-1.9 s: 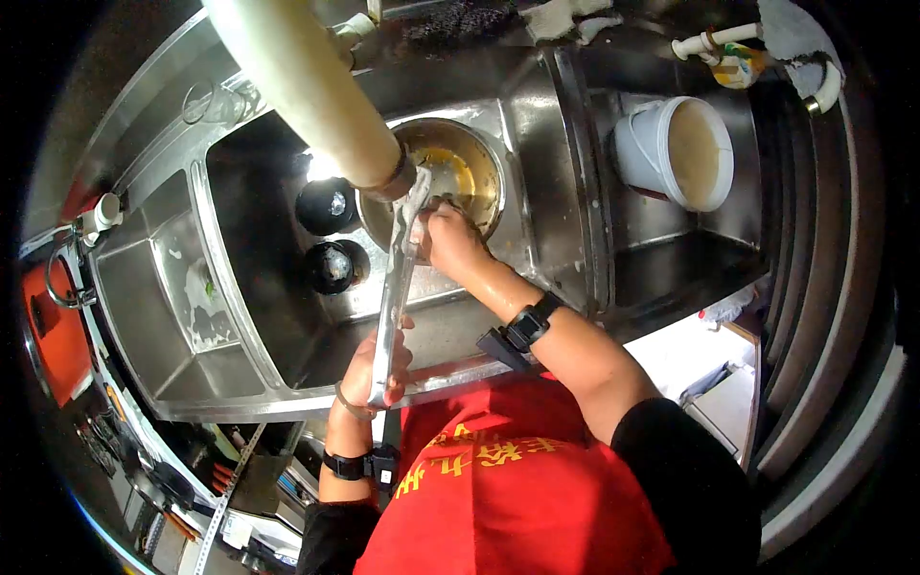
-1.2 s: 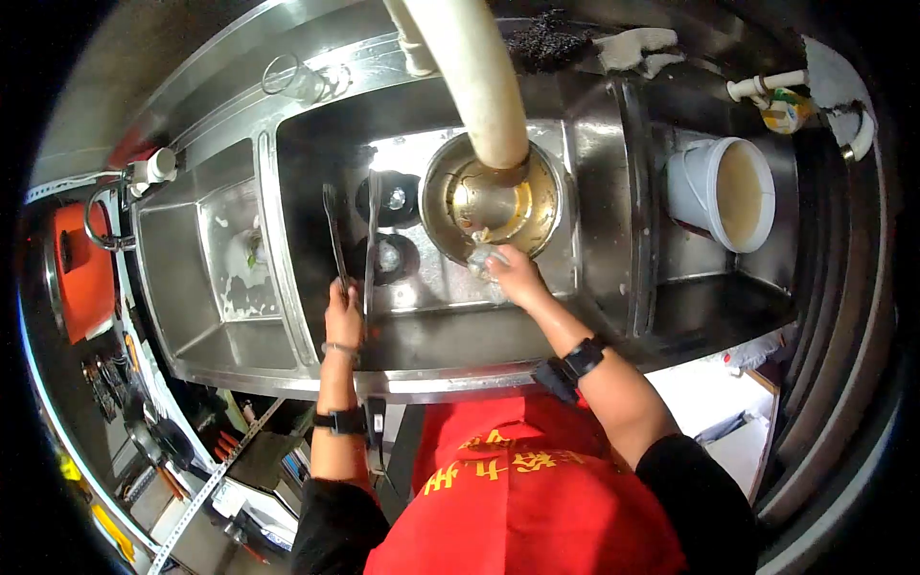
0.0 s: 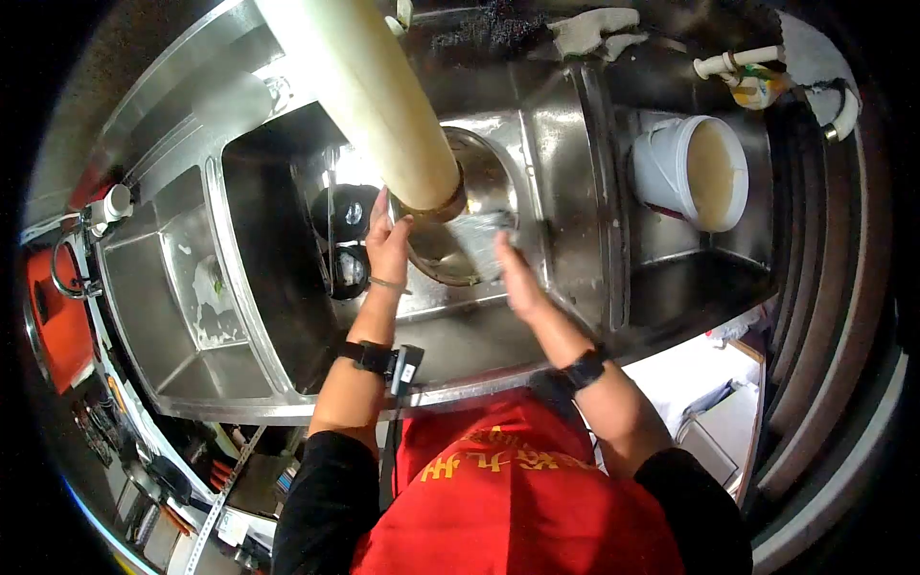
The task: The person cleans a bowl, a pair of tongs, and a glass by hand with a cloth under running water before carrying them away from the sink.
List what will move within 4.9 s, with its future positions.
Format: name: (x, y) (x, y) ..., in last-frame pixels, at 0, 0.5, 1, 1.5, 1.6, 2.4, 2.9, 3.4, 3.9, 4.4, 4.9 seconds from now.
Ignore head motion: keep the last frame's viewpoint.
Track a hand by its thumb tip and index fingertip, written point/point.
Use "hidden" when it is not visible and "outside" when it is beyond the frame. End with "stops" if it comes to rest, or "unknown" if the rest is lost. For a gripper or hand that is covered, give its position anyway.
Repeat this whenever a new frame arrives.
stainless steel bowl: (457, 208) (443, 239) (419, 252) (441, 287) (445, 293) (409, 229) (444, 297) (404, 265) (445, 289) (421, 279) (367, 299)
gray dishcloth: (482, 241) (494, 244) (509, 248) (414, 261) (394, 252) (458, 284) (493, 212) (468, 282) (514, 192) (495, 238) (519, 268)
left hand: (405, 218)/(411, 213) (401, 290)/(393, 300) (390, 323)/(380, 333) (406, 286)/(412, 282) (402, 287)/(409, 278) (381, 301)/(378, 304) (384, 322)/(409, 295) (341, 327)/(325, 340) (370, 322)/(358, 318) (336, 335)/(324, 354) (318, 354)/(281, 313)
right hand: (504, 235)/(483, 237) (473, 225)/(454, 210) (448, 263)/(470, 236) (410, 241)/(420, 228) (392, 252)/(393, 244) (423, 282)/(423, 273) (487, 224)/(469, 220) (455, 251)/(450, 245) (488, 213)/(488, 200) (467, 246)/(471, 236) (484, 287)/(504, 242)

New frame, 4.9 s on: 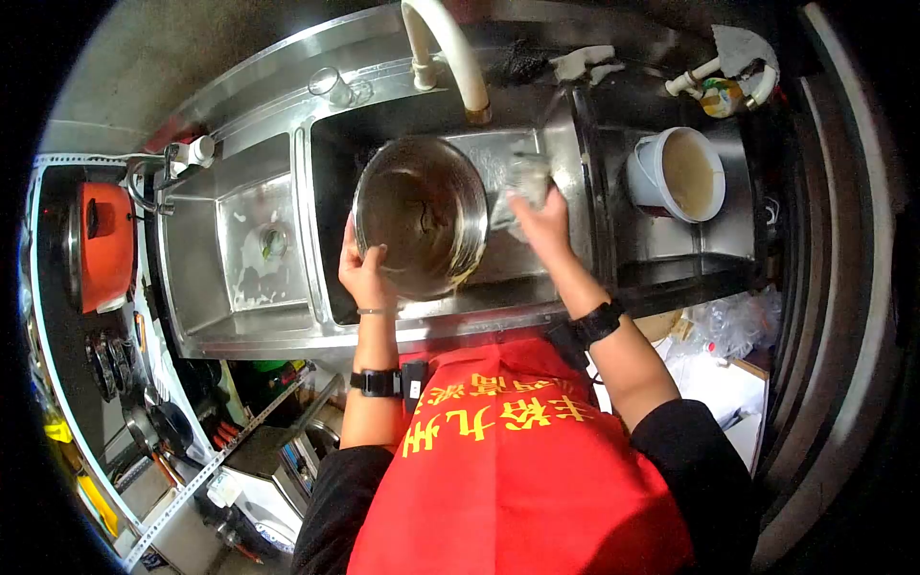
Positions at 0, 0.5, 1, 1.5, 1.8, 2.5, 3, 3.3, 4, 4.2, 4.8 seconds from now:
stainless steel bowl: (420, 217) (462, 224) (468, 222) (438, 220) (466, 222) (428, 166) (460, 184) (440, 175) (452, 221) (443, 195) (452, 224)
gray dishcloth: (520, 190) (473, 220) (432, 247) (396, 272) (421, 249) (484, 196) (527, 161) (479, 233) (467, 135) (505, 173) (486, 170)
left hand: (377, 250)/(356, 220) (390, 253)/(385, 220) (398, 239)/(393, 247) (370, 239)/(372, 206) (386, 250)/(386, 212) (373, 213)/(366, 205) (410, 235)/(393, 211) (404, 226)/(387, 203) (399, 229)/(405, 216) (391, 231)/(387, 229) (383, 242)/(378, 240)
right hand: (499, 199)/(511, 175) (423, 255)/(418, 249) (423, 263)/(413, 257) (433, 269)/(424, 265) (420, 254)/(425, 251) (419, 230)/(424, 239) (510, 164)/(537, 153) (464, 222)/(475, 220) (489, 145)/(488, 138) (487, 199)/(490, 192) (474, 179)/(471, 169)

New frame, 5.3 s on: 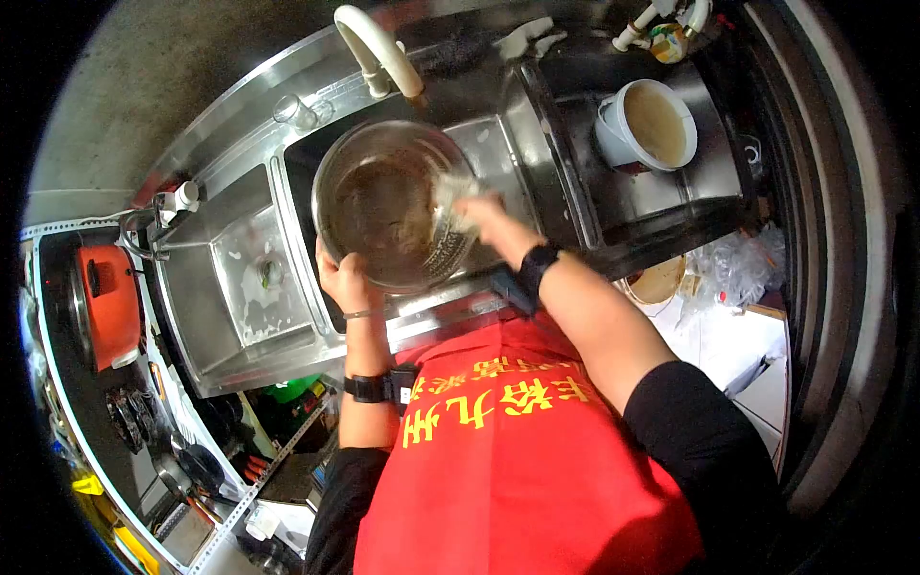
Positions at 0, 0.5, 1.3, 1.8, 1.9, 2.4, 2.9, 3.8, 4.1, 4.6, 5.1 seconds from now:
stainless steel bowl: (394, 204) (393, 245) (438, 198) (428, 205) (435, 208) (435, 215) (436, 217) (419, 218) (430, 202) (482, 181) (509, 176)
gray dishcloth: (454, 198) (395, 207) (382, 78) (379, 30) outside (401, 66) (411, 154) (491, 109) stops
left hand: (357, 259)/(337, 230) (343, 276)/(346, 268) (376, 229)/(370, 215) (372, 227)/(372, 219) (378, 227)/(376, 217) (379, 235)/(375, 222) (393, 244)/(384, 225) (383, 242)/(368, 221) (387, 229)/(378, 205) (410, 193)/(404, 183) (444, 139)/(447, 139)
right hand: (446, 220)/(454, 209) (416, 224)/(424, 183) (397, 236)/(391, 233) (413, 66)/(396, 51) (398, 51)/(391, 41) (451, 94)/(442, 93) (454, 160)/(445, 159) (446, 144)/(440, 146) (487, 163)/(492, 145) (546, 204)/(544, 193) (553, 215)/(557, 209)

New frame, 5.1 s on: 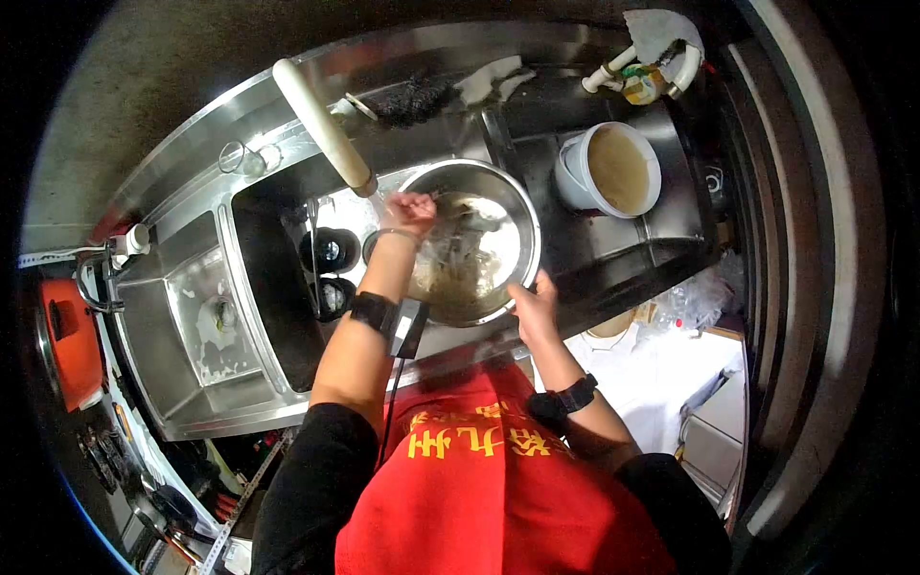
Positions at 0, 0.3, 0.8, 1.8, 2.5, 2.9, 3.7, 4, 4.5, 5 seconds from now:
stainless steel bowl: (463, 241) (448, 251) (404, 250) (370, 246) (369, 251) (363, 258) (313, 234) (337, 248) (427, 264) (421, 256)
gray dishcloth: (463, 230) (463, 230) (463, 230) (339, 285) (379, 250) (374, 239) (470, 268) (427, 258) (383, 234) (367, 250)
left hand: (395, 193)/(398, 195) (411, 255)/(410, 227) (347, 278)/(347, 252) (332, 278)/(325, 248) (333, 279)/(316, 243) (341, 287)/(324, 251) (332, 275)/(327, 300) (324, 279)/(323, 285) (378, 303)/(371, 274) (363, 297)/(356, 260)
right hand: (507, 284)/(512, 277) (496, 283)/(499, 275) (468, 246)/(475, 219) (380, 299)/(378, 290) (402, 218)/(396, 228) (402, 194)/(383, 211) (474, 254)/(490, 239) (451, 245)/(451, 219) (395, 246)/(410, 218) (387, 253)/(383, 230)

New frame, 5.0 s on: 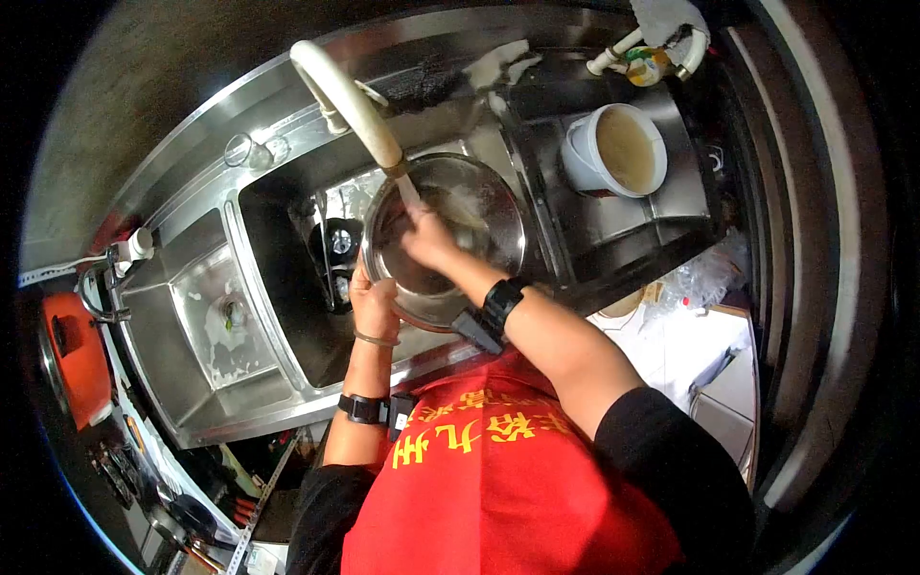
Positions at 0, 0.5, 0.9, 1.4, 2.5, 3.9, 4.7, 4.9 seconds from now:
stainless steel bowl: (444, 240) (439, 237) (405, 245) (428, 248) (420, 250) (410, 221) (449, 198) (447, 195)
gray dishcloth: (413, 230) (389, 256) (429, 229) (440, 221) (450, 224) (455, 250) (524, 239) (522, 235)
left hand: (387, 285)/(377, 248) (380, 283)/(376, 253) (364, 277)/(350, 236) (384, 284)/(367, 241) (387, 276)/(366, 236) (373, 255)/(371, 255) (466, 270)/(462, 241) (437, 245)/(424, 223)
right hand: (407, 239)/(401, 216) (396, 256)/(385, 244) (445, 231)/(446, 225) (431, 243)/(445, 208) (463, 236)/(464, 202) (457, 235)/(467, 221) (510, 225)/(524, 229) (505, 222)/(520, 228)

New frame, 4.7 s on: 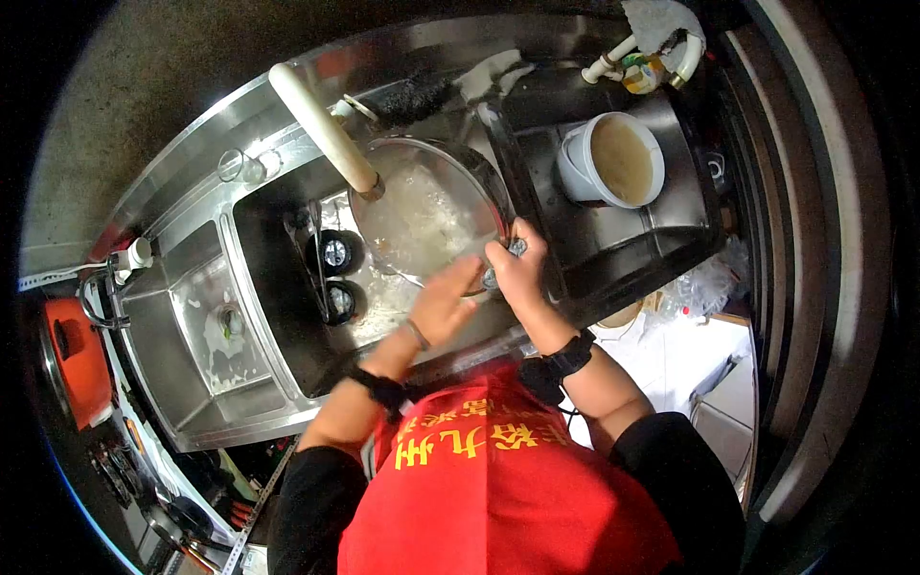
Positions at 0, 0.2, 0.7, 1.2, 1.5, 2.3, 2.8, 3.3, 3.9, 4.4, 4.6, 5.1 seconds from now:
stainless steel bowl: (430, 216) (428, 212) (421, 220) (421, 256) (401, 239) (399, 228) (403, 266) (404, 256) (408, 249) (386, 250) (393, 275) (397, 276)
gray dishcloth: (506, 256) (505, 252) (495, 247) (452, 187) (462, 221) (481, 290) (423, 291) (412, 293) (445, 183) (492, 184) (406, 227) (385, 228)
left hand: (450, 286)/(447, 256) (423, 260)/(411, 237) (398, 279)/(405, 257) (372, 234)/(400, 237) (370, 236)/(396, 232) (329, 279)/(349, 258) (369, 312)/(359, 304) (387, 314)/(398, 309) (386, 303)/(387, 304) (373, 311)/(368, 297) (379, 333)/(382, 328) (382, 336)/(384, 327)
right hand: (491, 242)/(506, 246) (488, 239)/(503, 244) (475, 229)/(492, 232) (429, 230)/(437, 202) (391, 253)/(380, 224) (482, 247)/(469, 260) (407, 298)/(412, 286) (403, 290)/(402, 271) (457, 188)/(458, 161) (500, 177)/(475, 175) (417, 196)/(399, 201) (382, 186)/(373, 203)

